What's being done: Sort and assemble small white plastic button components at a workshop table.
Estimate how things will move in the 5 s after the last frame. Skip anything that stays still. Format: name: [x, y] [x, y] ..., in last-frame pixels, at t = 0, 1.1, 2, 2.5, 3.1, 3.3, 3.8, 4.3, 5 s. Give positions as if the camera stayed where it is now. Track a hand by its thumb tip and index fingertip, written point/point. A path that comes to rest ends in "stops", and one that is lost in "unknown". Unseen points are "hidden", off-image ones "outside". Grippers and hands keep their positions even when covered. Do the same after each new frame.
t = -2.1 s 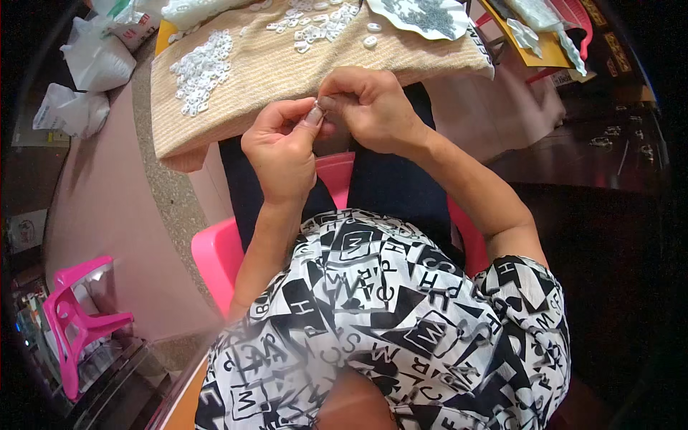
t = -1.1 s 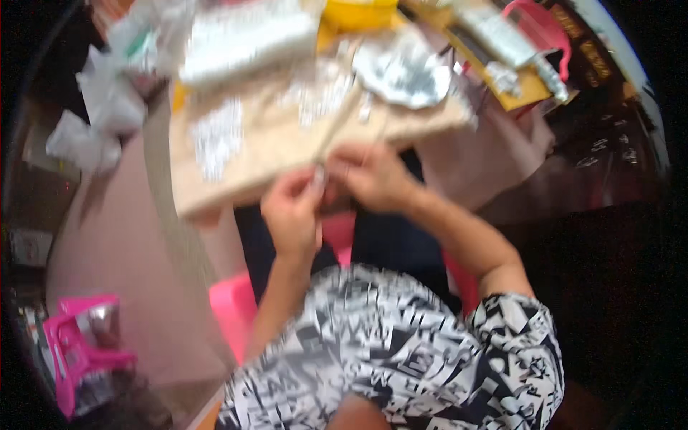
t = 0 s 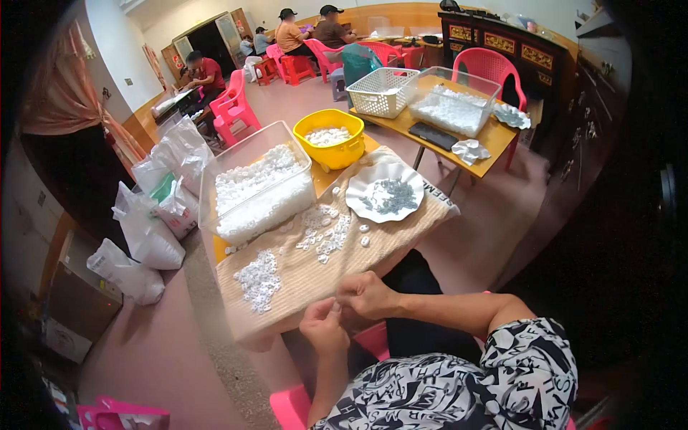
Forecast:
small white plastic button piece: [337, 304] [313, 294] [309, 297] [315, 265] [321, 251] [324, 243] [329, 256] [332, 269] [333, 271]
small white plastic button piece: hidden hidden hidden [327, 202] [348, 235] [348, 240] [349, 239] [346, 258] [341, 258]
left hand: [335, 302]/[331, 299] [314, 298]/[311, 292] [310, 298]/[306, 296] [311, 268]/[309, 261] [317, 257]/[319, 247] [323, 249]/[324, 240] [327, 261]/[326, 252] [331, 275]/[330, 266] [332, 274]/[330, 269]
right hand: [338, 296]/[342, 298] [343, 283]/[340, 274] [329, 229]/[331, 228] [331, 194]/[323, 195] [356, 230]/[342, 227] [353, 238]/[344, 233] [353, 241]/[342, 230] [346, 256]/[336, 251] [345, 255]/[337, 256]

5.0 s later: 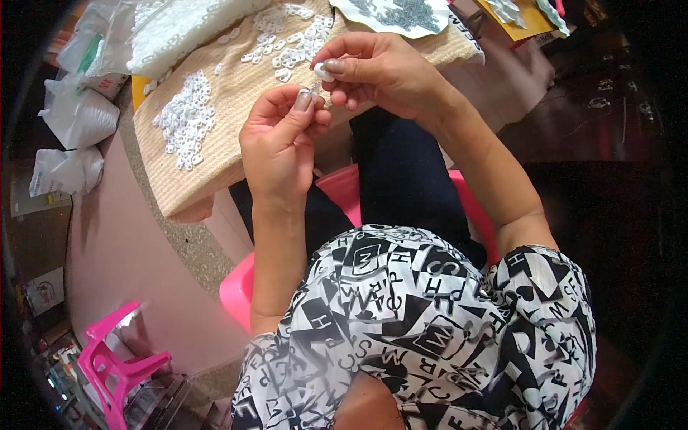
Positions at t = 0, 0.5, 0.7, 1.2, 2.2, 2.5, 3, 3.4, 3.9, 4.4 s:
small white plastic button piece: [305, 92] [304, 92] [304, 92] [307, 95] [308, 98] [314, 107] [315, 115] [315, 112] [314, 87] hidden
small white plastic button piece: [324, 71] [318, 71] [317, 74] [315, 77] [309, 86] [313, 92] [315, 105] [316, 107] [313, 79] hidden
left hand: [303, 99]/[300, 89] [301, 97]/[301, 90] [301, 97]/[301, 90] [304, 98]/[303, 92] [309, 100]/[303, 88] [322, 114]/[305, 80] [323, 119]/[303, 95] [323, 120]/[306, 103] [315, 101]/[292, 66] [320, 98]/[307, 83]
right hand: [332, 66]/[316, 67] [329, 70]/[316, 68] [326, 73]/[316, 69] [326, 79]/[316, 75] [320, 89]/[310, 87] [325, 89]/[314, 87] [322, 100]/[311, 98] [323, 106]/[318, 107] [324, 76]/[315, 74] outside

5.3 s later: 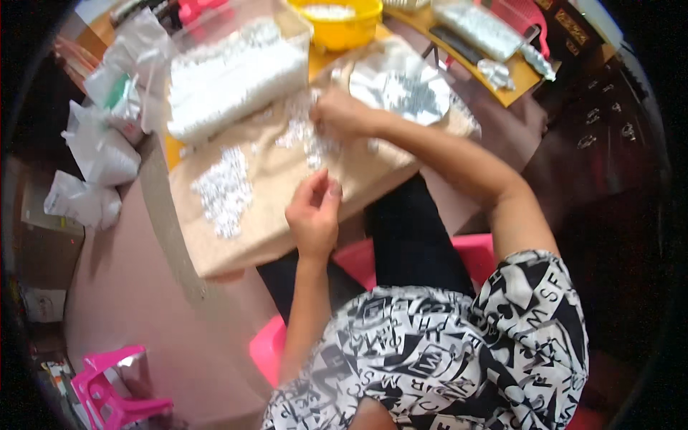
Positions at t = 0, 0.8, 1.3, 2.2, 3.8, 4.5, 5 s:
small white plastic button piece: hidden [333, 184] [322, 187] [300, 170] [298, 149] stops
left hand: [334, 186]/[327, 174] [332, 188]/[328, 180] [322, 189]/[321, 185] [298, 172]/[299, 169] [293, 152]/[290, 143] stops
right hand: [325, 127]/[327, 123] [337, 183]/[334, 187] [397, 88]/[386, 86] [373, 93]/[373, 88] [321, 102]/[313, 110] [299, 129]/[298, 138] [299, 132]/[298, 142]

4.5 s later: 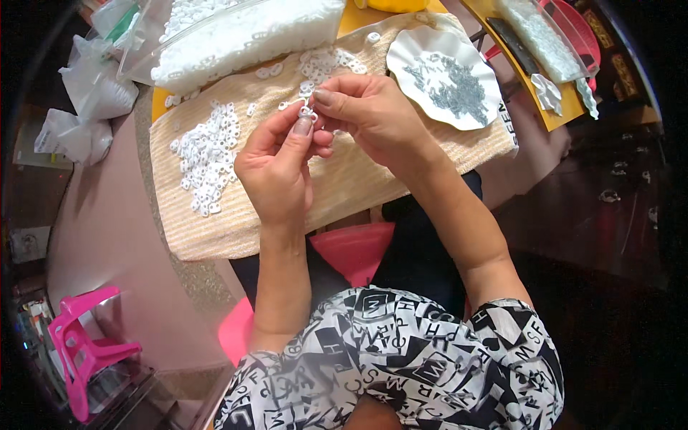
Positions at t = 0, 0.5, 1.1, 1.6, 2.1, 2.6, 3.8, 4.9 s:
small white plastic button piece: [307, 113] [307, 114] [301, 114] [279, 117] [270, 115] [278, 118] [297, 115] [302, 120]
small white plastic button piece: hidden hidden hidden hidden hidden hidden [324, 90] [315, 105]
left hand: [299, 121]/[301, 103] [301, 121]/[301, 106] [297, 119]/[297, 109] [277, 125]/[272, 112] [268, 122]/[266, 111] [277, 126]/[274, 114] [294, 120]/[295, 108] [301, 123]/[301, 113]
right hand: [319, 93]/[314, 105] [318, 97]/[313, 110] [312, 102]/[307, 116] [376, 60]/[371, 53] [390, 50]/[382, 41] [362, 74]/[360, 73] [334, 88]/[319, 83] [324, 103]/[316, 98]

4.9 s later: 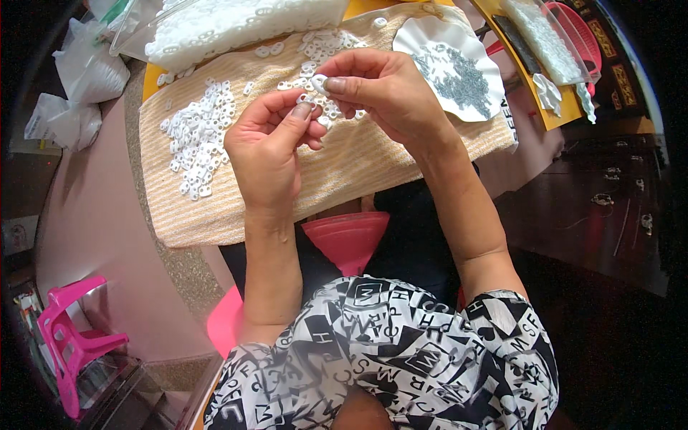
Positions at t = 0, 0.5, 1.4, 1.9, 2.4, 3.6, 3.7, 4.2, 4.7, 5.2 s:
small white plastic button piece: [305, 100] [309, 98] [314, 114] [316, 115] [318, 118] [310, 102] [312, 103] [314, 99] [304, 96] outside
small white plastic button piece: [320, 84] [319, 85] [318, 101] [317, 105] [317, 110] [311, 93] [313, 94] [316, 90] [305, 87] outside
left hand: [304, 103]/[304, 93] [305, 103]/[307, 92] [322, 122]/[311, 87] [324, 124]/[314, 95] [323, 125]/[311, 105] [317, 108]/[306, 80] [318, 109]/[307, 81] [317, 108]/[308, 80] [307, 103]/[295, 85] [305, 106]/[291, 88]
right hand: [330, 83]/[321, 77] [328, 89]/[319, 81] [327, 101]/[325, 98] [325, 104]/[324, 104] [323, 109]/[323, 110] [324, 92]/[317, 89] [325, 93]/[318, 90] [332, 86]/[324, 85] [322, 86]/[314, 83] outside

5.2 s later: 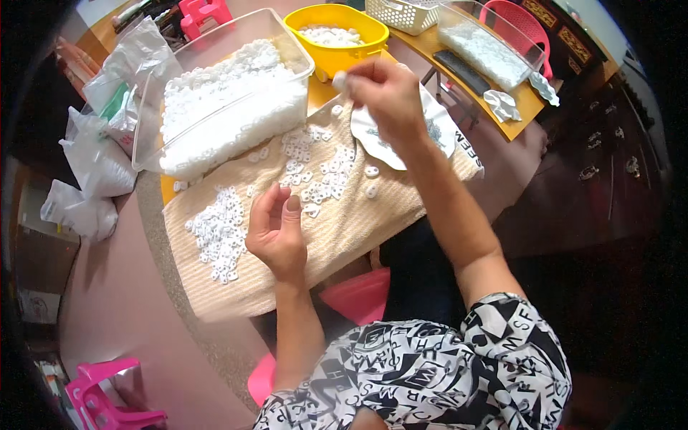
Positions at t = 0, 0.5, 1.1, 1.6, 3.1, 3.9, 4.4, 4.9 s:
left hand: [291, 200]/[278, 188] [279, 200]/[267, 190] [278, 198]/[269, 192] [269, 201]/[262, 197] [285, 201]/[283, 191] [282, 198]/[283, 193] [277, 197]/[274, 187] [277, 200]/[274, 188]
right hand: [339, 81]/[339, 77] [274, 44]/[271, 37] [238, 133]/[224, 112] [225, 84]/[236, 77] [290, 152]/[291, 141] [406, 95]/[400, 95] [390, 107]/[385, 103] [404, 113]/[399, 109]

